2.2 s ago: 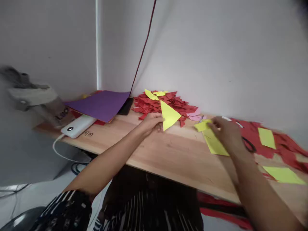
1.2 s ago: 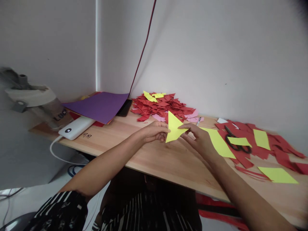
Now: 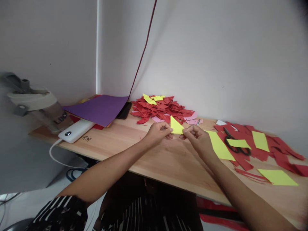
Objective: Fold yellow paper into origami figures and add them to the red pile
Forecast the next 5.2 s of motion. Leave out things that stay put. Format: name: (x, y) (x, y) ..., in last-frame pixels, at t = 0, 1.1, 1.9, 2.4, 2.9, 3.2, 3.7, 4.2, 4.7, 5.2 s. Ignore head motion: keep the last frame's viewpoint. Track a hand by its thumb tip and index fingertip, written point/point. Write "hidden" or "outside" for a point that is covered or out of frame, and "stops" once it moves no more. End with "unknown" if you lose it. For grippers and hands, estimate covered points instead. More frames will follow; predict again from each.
folded yellow paper triangle: (176, 126) (182, 136) (182, 137) (181, 138) (184, 136) (184, 136) (184, 135) (182, 136) (182, 138) (179, 132)
left hand: (173, 130)/(171, 132) (178, 139)/(175, 138) (182, 141)/(177, 143) (179, 140)/(174, 143) (177, 132)/(177, 132) (178, 137)/(177, 135) (180, 140)/(179, 138) (180, 141)/(175, 140) (181, 142)/(177, 136) (178, 139)/(174, 142)
right hand: (182, 130)/(185, 134) (184, 129)/(185, 133) (183, 130)/(185, 134) (181, 130)/(183, 130) (185, 128)/(186, 134) (185, 128)/(186, 134) (186, 127)/(186, 133) (182, 129)/(185, 135) (182, 130)/(184, 136) (176, 135)/(179, 139)

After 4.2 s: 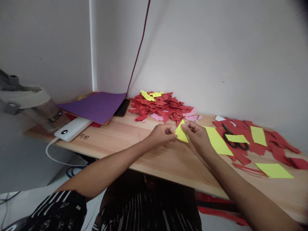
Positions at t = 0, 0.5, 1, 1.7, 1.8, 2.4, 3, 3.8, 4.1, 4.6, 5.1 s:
folded yellow paper triangle: (181, 133) (181, 134) (178, 128) (177, 128) (177, 126) (170, 122) (173, 122) (173, 122) (174, 126) (179, 124) (179, 124)
left hand: (179, 137)/(174, 137) (179, 138)/(175, 133) (177, 135)/(172, 138) (174, 135)/(172, 137) (173, 133)/(171, 136) (166, 126)/(164, 130) (171, 129)/(168, 131) (174, 129)/(170, 132) (173, 132)/(168, 135) (175, 129)/(171, 126) (175, 129)/(171, 126)
right hand: (181, 125)/(184, 132) (181, 126)/(183, 132) (175, 131)/(178, 135) (174, 135)/(177, 139) (174, 134)/(178, 139) (181, 131)/(182, 137) (179, 130)/(180, 133) (181, 129)/(180, 132) (175, 133)/(176, 137) (178, 131)/(177, 134) (178, 131)/(177, 135)

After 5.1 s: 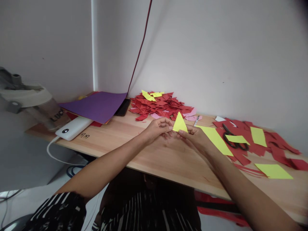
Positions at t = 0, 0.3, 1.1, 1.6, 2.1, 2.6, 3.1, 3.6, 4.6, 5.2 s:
folded yellow paper triangle: (180, 124) (180, 124) (182, 124) (180, 124) (179, 124) (177, 124) (177, 125) (176, 127) (175, 128) (173, 126)
right hand: (178, 131)/(177, 134) (178, 132)/(177, 134) (179, 132)/(177, 133) (179, 131)/(177, 133) (177, 131)/(177, 134) (177, 131)/(177, 135) (176, 131)/(177, 135) (176, 133)/(173, 136) (173, 134)/(178, 142) (174, 133)/(176, 141)

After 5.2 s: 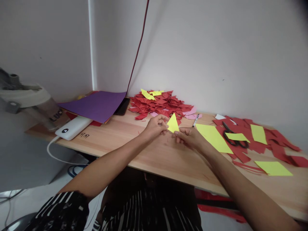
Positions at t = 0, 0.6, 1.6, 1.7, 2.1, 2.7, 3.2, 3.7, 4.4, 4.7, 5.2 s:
folded yellow paper triangle: (173, 124) (171, 123) (174, 138) (173, 137) (171, 136) (169, 136) (169, 134) (173, 137) stops
left hand: (170, 127)/(168, 122) (168, 124)/(166, 120) (173, 133)/(173, 124) (171, 131)/(171, 123) (173, 128)/(169, 129) (173, 129)/(170, 131) (172, 126)/(168, 130) (174, 129)/(169, 133) (175, 127)/(164, 132) (174, 126)/(165, 131) (172, 129)/(166, 133)
right hand: (174, 132)/(175, 139) (174, 132)/(177, 141) (176, 130)/(175, 136) (176, 130)/(175, 136) (176, 129)/(176, 136) (174, 132)/(180, 139) (173, 131)/(184, 139) (176, 129)/(179, 141) (173, 130)/(181, 139) stops

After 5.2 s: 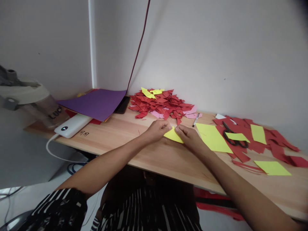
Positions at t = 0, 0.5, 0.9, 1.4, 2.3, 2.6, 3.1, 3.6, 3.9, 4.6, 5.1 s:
folded yellow paper triangle: (173, 135) (176, 136) (179, 132) (181, 133) (176, 137) (179, 133) (180, 133) (184, 130) (176, 137) (172, 135) (172, 135)
right hand: (175, 129)/(180, 136) (178, 127)/(183, 135) (183, 124)/(185, 132) (184, 124)/(189, 132) (177, 128)/(182, 136) (181, 125)/(186, 133) (183, 123)/(190, 133) (188, 121)/(195, 131) (177, 127)/(184, 136) (174, 128)/(179, 137) (173, 128)/(182, 138)

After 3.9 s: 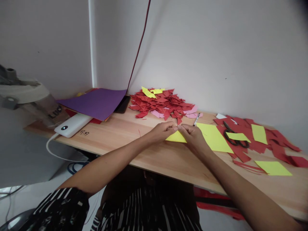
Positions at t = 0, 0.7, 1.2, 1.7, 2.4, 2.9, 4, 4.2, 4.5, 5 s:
folded yellow paper triangle: (177, 137) (173, 134) (173, 134) (172, 133) (170, 131) (173, 133) (176, 132) (175, 133) (177, 137) (180, 132)
left hand: (178, 128)/(172, 133) (174, 128)/(170, 130) (174, 125)/(168, 130) (172, 124)/(165, 129) (171, 122)/(163, 127) (173, 124)/(167, 129) (174, 125)/(168, 131) (174, 127)/(169, 132) (175, 129)/(168, 134) (175, 127)/(165, 132)

